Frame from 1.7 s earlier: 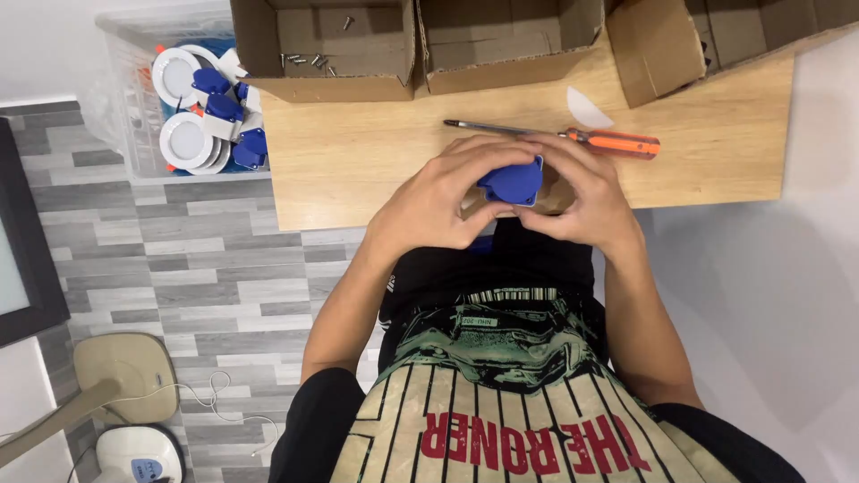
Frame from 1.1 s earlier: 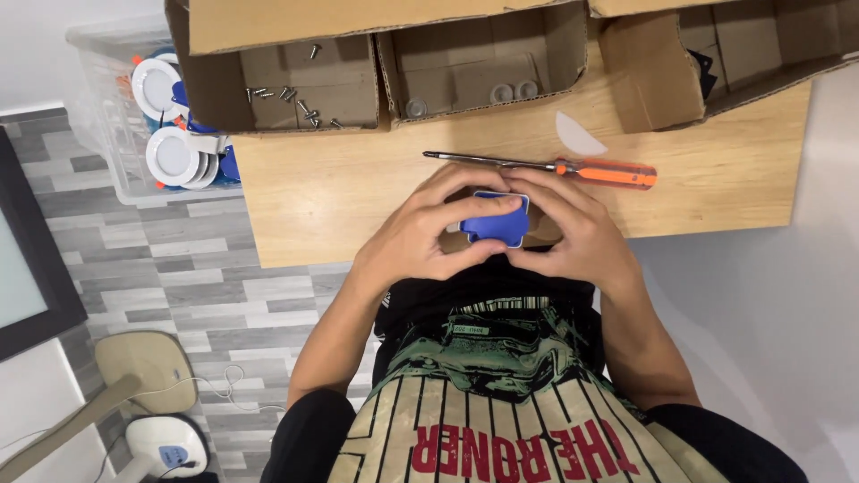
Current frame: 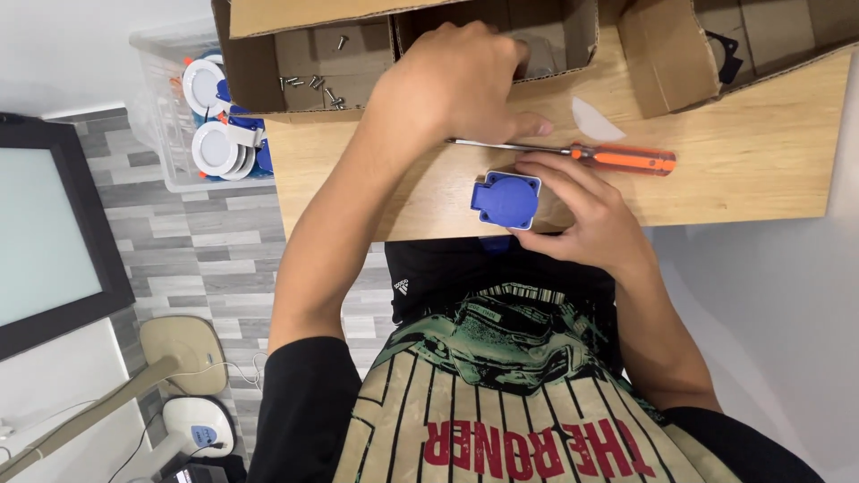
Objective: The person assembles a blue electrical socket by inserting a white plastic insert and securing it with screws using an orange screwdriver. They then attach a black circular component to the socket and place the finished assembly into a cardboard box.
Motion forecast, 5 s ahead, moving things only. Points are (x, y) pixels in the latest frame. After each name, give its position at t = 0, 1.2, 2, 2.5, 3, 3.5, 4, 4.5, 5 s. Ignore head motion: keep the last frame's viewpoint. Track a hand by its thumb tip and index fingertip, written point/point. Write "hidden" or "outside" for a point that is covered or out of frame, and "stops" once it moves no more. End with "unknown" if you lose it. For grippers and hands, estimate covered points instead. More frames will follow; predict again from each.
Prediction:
blue and white electrical socket: (507, 200) (508, 239) (471, 207) (477, 218) (480, 226) (489, 237) (498, 245) (510, 247) (513, 262)
small white plastic insert: hidden (587, 237) (580, 214) (542, 223) (519, 229) (527, 231) (543, 251) hidden hidden
left hand: (547, 134)/(495, 96) (572, 255)/(577, 238) (456, 243)/(488, 201) (491, 248)/(481, 200) (505, 252)/(475, 207) (504, 261)/(482, 234) (521, 278)/(494, 226) (530, 274)/(506, 231) (513, 276)/(508, 265)
right hand: (510, 222)/(519, 165) (578, 242)/(590, 235) (579, 220)/(595, 214) (537, 229)/(549, 220) (523, 232)/(523, 224) (531, 235)/(536, 219) (535, 272)/(548, 232) (546, 267)/(538, 235) (559, 250)/(542, 261)

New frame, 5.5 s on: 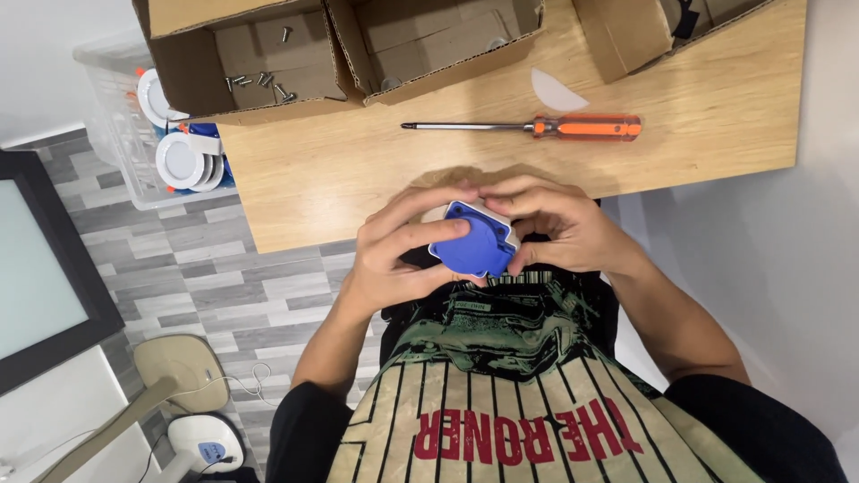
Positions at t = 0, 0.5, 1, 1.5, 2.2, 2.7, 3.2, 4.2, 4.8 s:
blue and white electrical socket: (474, 240) (473, 234) (475, 210) (482, 199) (472, 188) (467, 193) (461, 204) (461, 204) (474, 199)
orange screwdriver: (537, 127) (537, 127) (537, 127) (555, 136) (275, 46) (276, 53) (594, 88) (634, 186) (668, 207)
small silver screw: (286, 34) (286, 34) (286, 34) (286, 34) (286, 34) (288, 34) (394, 47) (446, 182) (516, 208)
left hand: (486, 277)/(470, 227) (489, 267)/(472, 214) (500, 243)/(464, 191) (508, 228)/(478, 176) (501, 223)/(461, 164) (494, 245)/(447, 157) (392, 199)/(362, 154) (416, 206)/(409, 193) (485, 225)/(491, 187)
right hand: (507, 267)/(487, 200) (502, 263)/(488, 190) (569, 170)/(587, 134) (604, 143)/(630, 123) (358, 71)/(365, 29) (344, 61)/(351, 30) (725, 130)/(698, 55) (764, 210)/(723, 139) (818, 200)/(780, 130)

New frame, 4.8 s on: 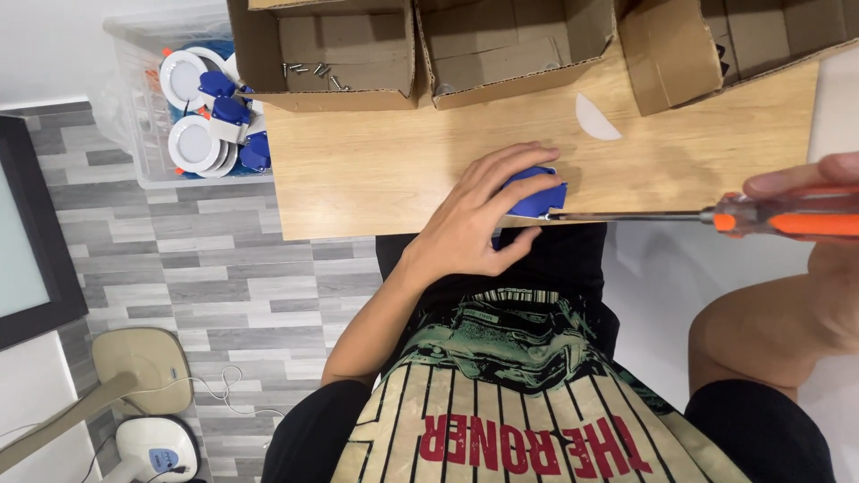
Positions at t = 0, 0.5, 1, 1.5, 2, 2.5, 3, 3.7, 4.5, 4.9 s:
blue and white electrical socket: (534, 193) (538, 205) (539, 215) (542, 217) stops
orange screwdriver: (721, 217) (682, 225) (667, 224) (674, 250) (674, 226) (669, 243) (672, 222) (661, 220) (642, 241) (674, 210)
small silver screw: (549, 216) (559, 214) (564, 222) (567, 221) (567, 221) (570, 219) (571, 214) (570, 217) (564, 219) (576, 211)
left hand: (536, 222)/(557, 181) (538, 229)/(561, 186) (557, 252)/(563, 192) (561, 257)/(571, 191) (562, 261)/(575, 193) (571, 263)/(578, 190) stops
right hand: outside/(823, 158) (779, 275)/(749, 168) (657, 247)/(708, 207) (719, 270)/(663, 212) (615, 256)/(746, 227) (631, 200)/(590, 195) (624, 284)/(768, 206) (633, 238)/(712, 184) (663, 241)/(635, 253) (653, 244)/(815, 195)

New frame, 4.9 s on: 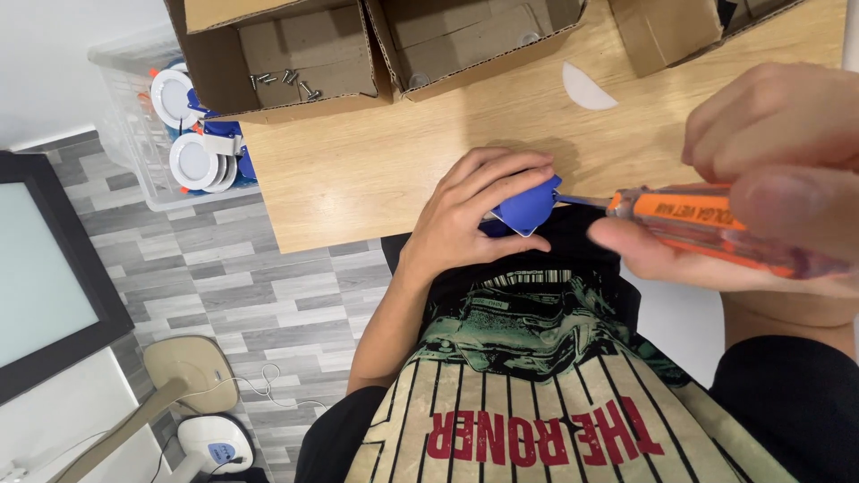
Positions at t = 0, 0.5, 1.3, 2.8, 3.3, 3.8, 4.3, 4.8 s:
blue and white electrical socket: (523, 205) (523, 206) (524, 206) (526, 206) (540, 197) (540, 168) (530, 168) (513, 150)
orange screwdriver: (625, 207) (636, 211) (632, 227) (627, 223) (539, 140) (451, 57) (347, 48) (419, 51)
small silver screw: (289, 76) (289, 76) (289, 76) (289, 76) (289, 76) (289, 76) (289, 76) (287, 47)
left hand: (558, 249)/(550, 172) (555, 251)/(551, 174) (557, 251)/(552, 175) (557, 254)/(552, 175) (560, 242)/(556, 163) (540, 190)/(534, 142) (513, 170)/(514, 150) (525, 217)/(482, 133)
right hand: (614, 241)/(782, 176) (653, 253)/(709, 220) (697, 322)/(639, 213) (676, 242)/(650, 218) unknown

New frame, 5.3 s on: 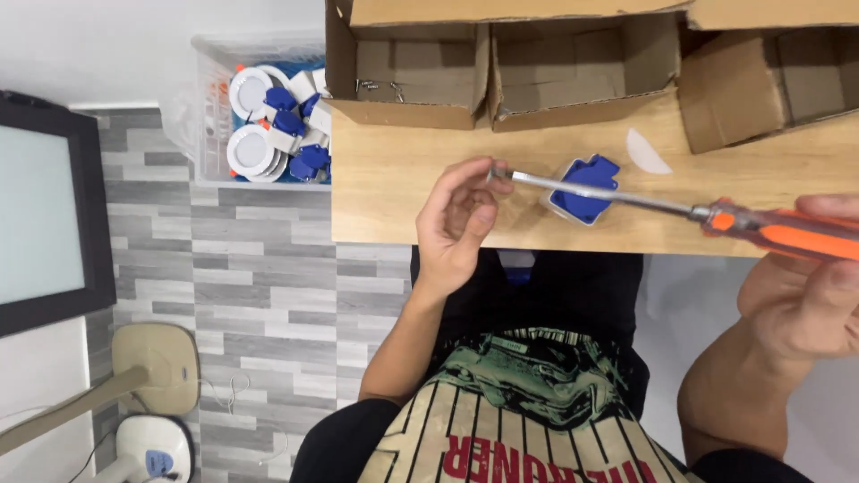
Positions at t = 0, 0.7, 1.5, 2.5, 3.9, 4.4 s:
orange screwdriver: (719, 217) (717, 282) (754, 282) (760, 198) (740, 207) (738, 209)
small silver screw: (493, 173) (496, 229) (560, 275) (614, 217) stops
left hand: (493, 205)/(488, 163) (503, 260)/(504, 250) (565, 289)/(568, 259) (586, 227)/(611, 181) stops
right hand: (856, 263)/(805, 217) (854, 333)/outside outside outside (773, 215)/outside (732, 204)/outside

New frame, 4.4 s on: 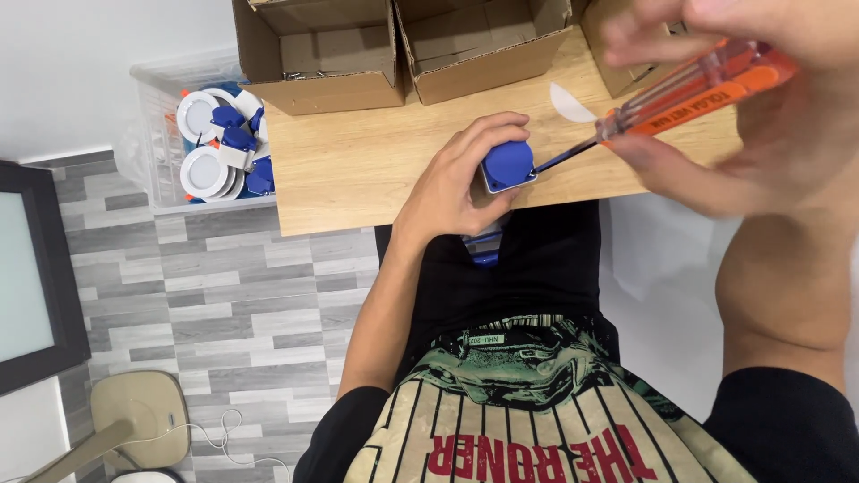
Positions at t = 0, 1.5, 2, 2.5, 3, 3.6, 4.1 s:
small silver screw: (533, 173) (536, 174) (541, 175) (544, 176) (551, 177) stops
right hand: (609, 127)/(682, 23) (575, 134)/(687, 15) (649, 152)/(683, 11) (571, 121)/(665, 4) (599, 117)/(667, 11) (572, 135)/(673, 16) (653, 138)/(675, 25)

